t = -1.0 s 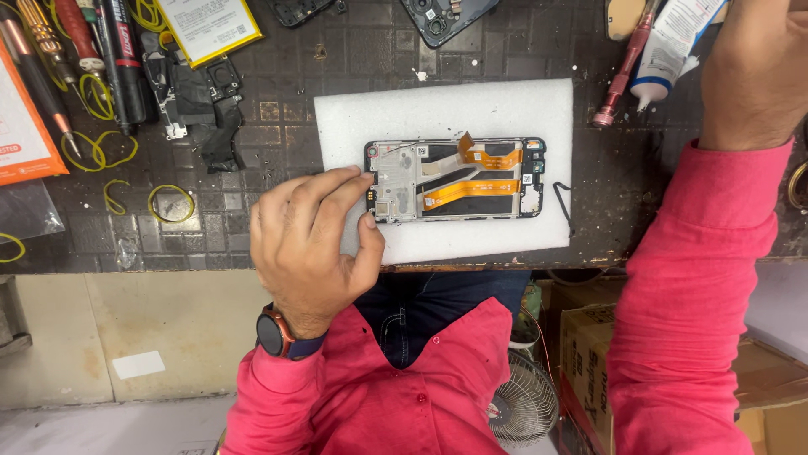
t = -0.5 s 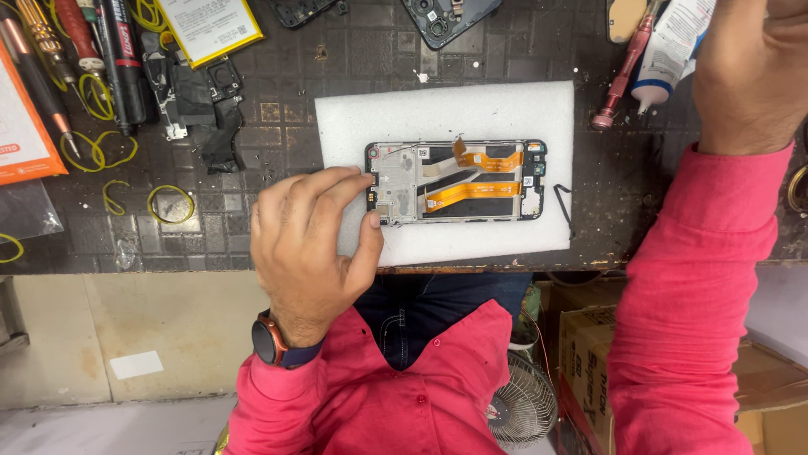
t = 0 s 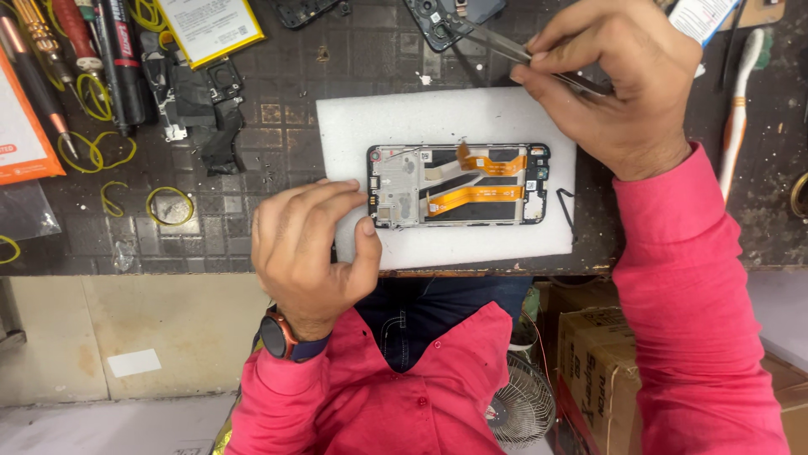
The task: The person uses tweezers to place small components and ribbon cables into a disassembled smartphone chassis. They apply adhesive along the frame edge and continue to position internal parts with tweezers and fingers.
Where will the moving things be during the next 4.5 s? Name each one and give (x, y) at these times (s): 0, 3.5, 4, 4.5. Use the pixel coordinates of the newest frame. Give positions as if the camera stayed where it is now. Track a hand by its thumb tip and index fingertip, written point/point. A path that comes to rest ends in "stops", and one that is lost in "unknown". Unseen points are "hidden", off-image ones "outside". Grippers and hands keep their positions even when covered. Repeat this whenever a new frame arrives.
metal tweezers: (537, 61) (554, 49) stops
right hand: (533, 62)/(560, 65) (705, 4)/(705, 39) unknown

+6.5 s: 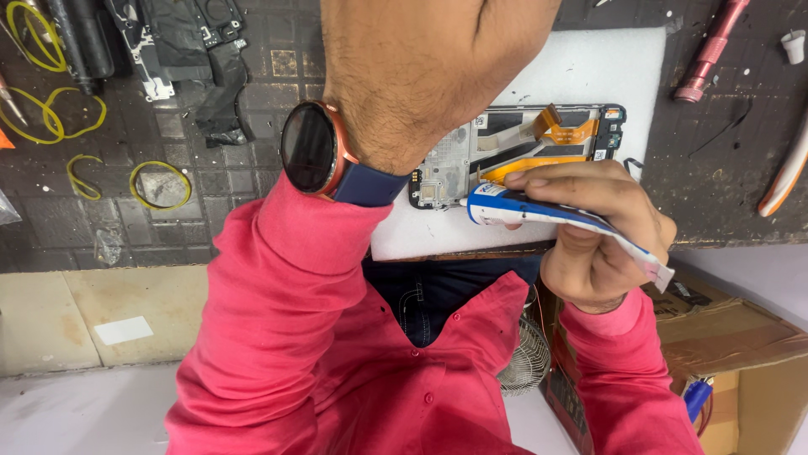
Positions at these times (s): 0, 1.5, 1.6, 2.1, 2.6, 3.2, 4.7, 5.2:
white and blue adhesive tube: (555, 217) (728, 322) (697, 329) (573, 290) (549, 295) (526, 303) (524, 296) (533, 298)
right hand: (573, 212)/(556, 183) (748, 333)/(731, 300) (716, 339)/(707, 301) (582, 312)/(583, 262) (549, 305)/(562, 264) (527, 307)/(547, 274) (523, 299)/(545, 268) (537, 300)/(558, 271)

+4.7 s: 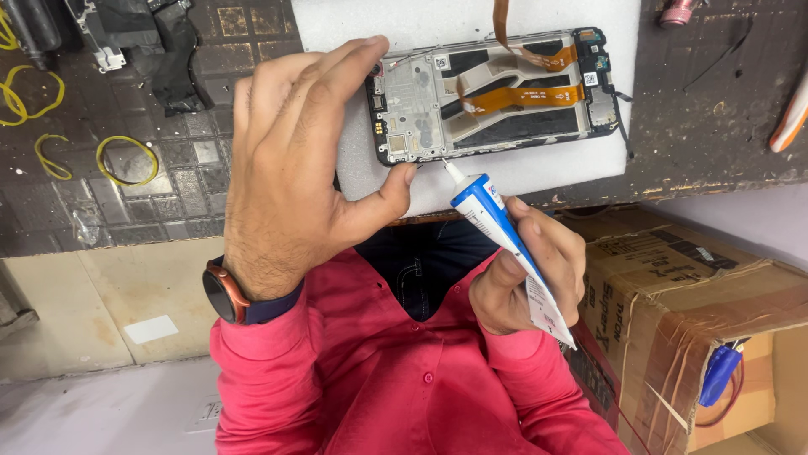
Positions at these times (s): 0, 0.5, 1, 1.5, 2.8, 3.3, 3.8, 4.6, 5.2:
white and blue adhesive tube: (513, 249) (524, 250) (537, 248) (556, 248) (531, 249) (528, 248) (511, 251) (498, 252) (537, 243)
left hand: (408, 170)/(367, 55) (406, 172)/(368, 61) (400, 174)/(368, 68) (402, 175)/(368, 71) stops
right hand: (511, 251)/(533, 217) (527, 252)/(548, 220) (541, 250)/(563, 217) (558, 248)/(578, 218) (538, 252)/(556, 222) (527, 250)/(547, 220) (513, 254)/(531, 224) (495, 254)/(517, 224) (536, 247)/(557, 215)

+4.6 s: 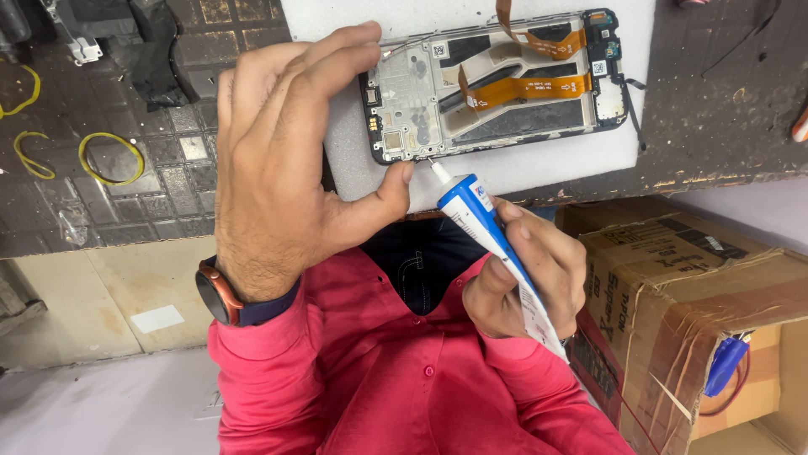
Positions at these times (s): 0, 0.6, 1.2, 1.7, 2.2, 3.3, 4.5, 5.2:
open smartphone chassis with orange ribbon cables: (492, 87) (493, 85) (488, 88) (476, 100) (469, 107) (479, 97) stops
white and blue adhesive tube: (501, 254) (544, 245) (586, 250) outside outside stops
tiny flex cable component: hidden hidden hidden hidden hidden hidden (539, 246) (558, 256)
left hand: (400, 167)/(359, 62) (396, 167)/(359, 62) (391, 167)/(353, 65) (371, 147)/(345, 64) (365, 151)/(338, 59) (332, 144)/(332, 37) (522, 259)/(523, 226) (541, 284)/(536, 259)
right hand: (498, 253)/(522, 221) (541, 245)/(565, 211) (595, 255)/(626, 216) outside outside outside (565, 233)/(583, 237) (587, 230)/(583, 232)

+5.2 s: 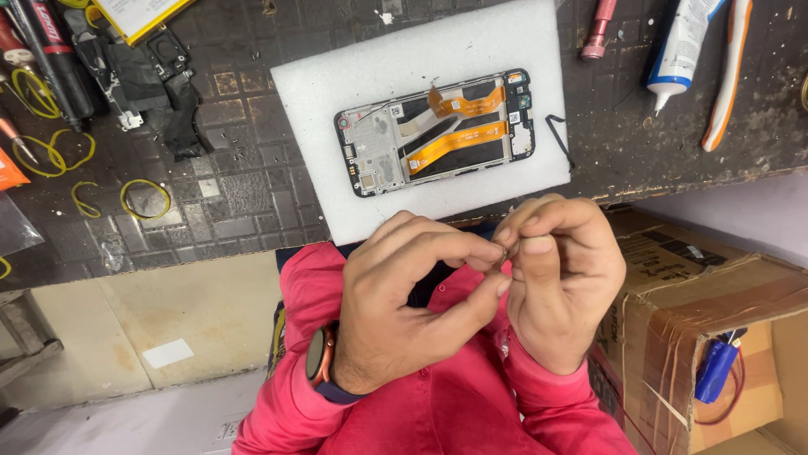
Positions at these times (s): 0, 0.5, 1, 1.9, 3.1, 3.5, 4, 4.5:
tiny flex cable component: (508, 255) (506, 254) (507, 257) (536, 251) (520, 260) (528, 262) stops
left hand: (496, 279)/(485, 256) (490, 269)/(488, 234) (490, 280)/(484, 265) (476, 300)/(460, 308) (215, 116)/(208, 102) (194, 103)/(187, 99) (150, 109)/(164, 138) (179, 114)/(169, 88)
right hand: (530, 232)/(530, 235) (527, 235)/(519, 239) (517, 236)/(513, 242) (557, 230)/(541, 240) (538, 240)/(528, 246) (549, 244)/(538, 251) stops

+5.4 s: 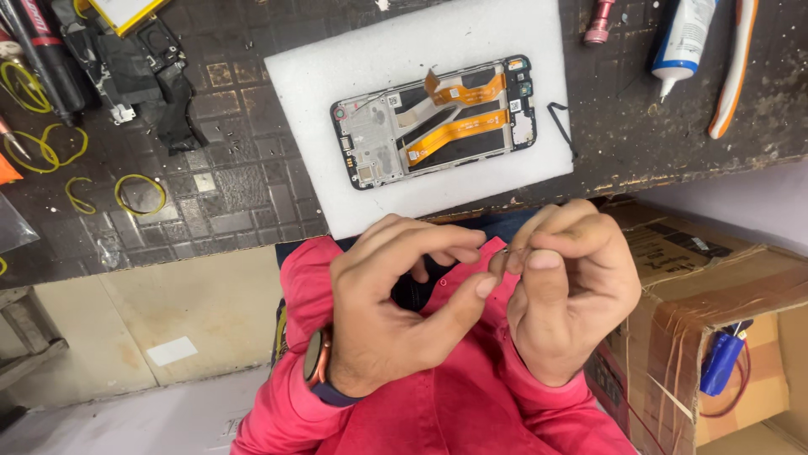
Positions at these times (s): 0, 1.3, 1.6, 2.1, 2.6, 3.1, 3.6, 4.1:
tiny flex cable component: (513, 252) (451, 236) (408, 202) (399, 186) (400, 185) (397, 184) (392, 183) (390, 181)
left hand: (483, 275)/(469, 232) (421, 251)/(414, 239) (347, 205)/(336, 196) (366, 198)/(366, 178) stops
right hand: (542, 247)/(541, 254) (458, 236)/(483, 225) (428, 210)/(429, 194) (426, 200)/(413, 182) (423, 189)/(410, 176) (421, 194)/(413, 176) (421, 196)/(407, 180) (418, 195)/(400, 177)

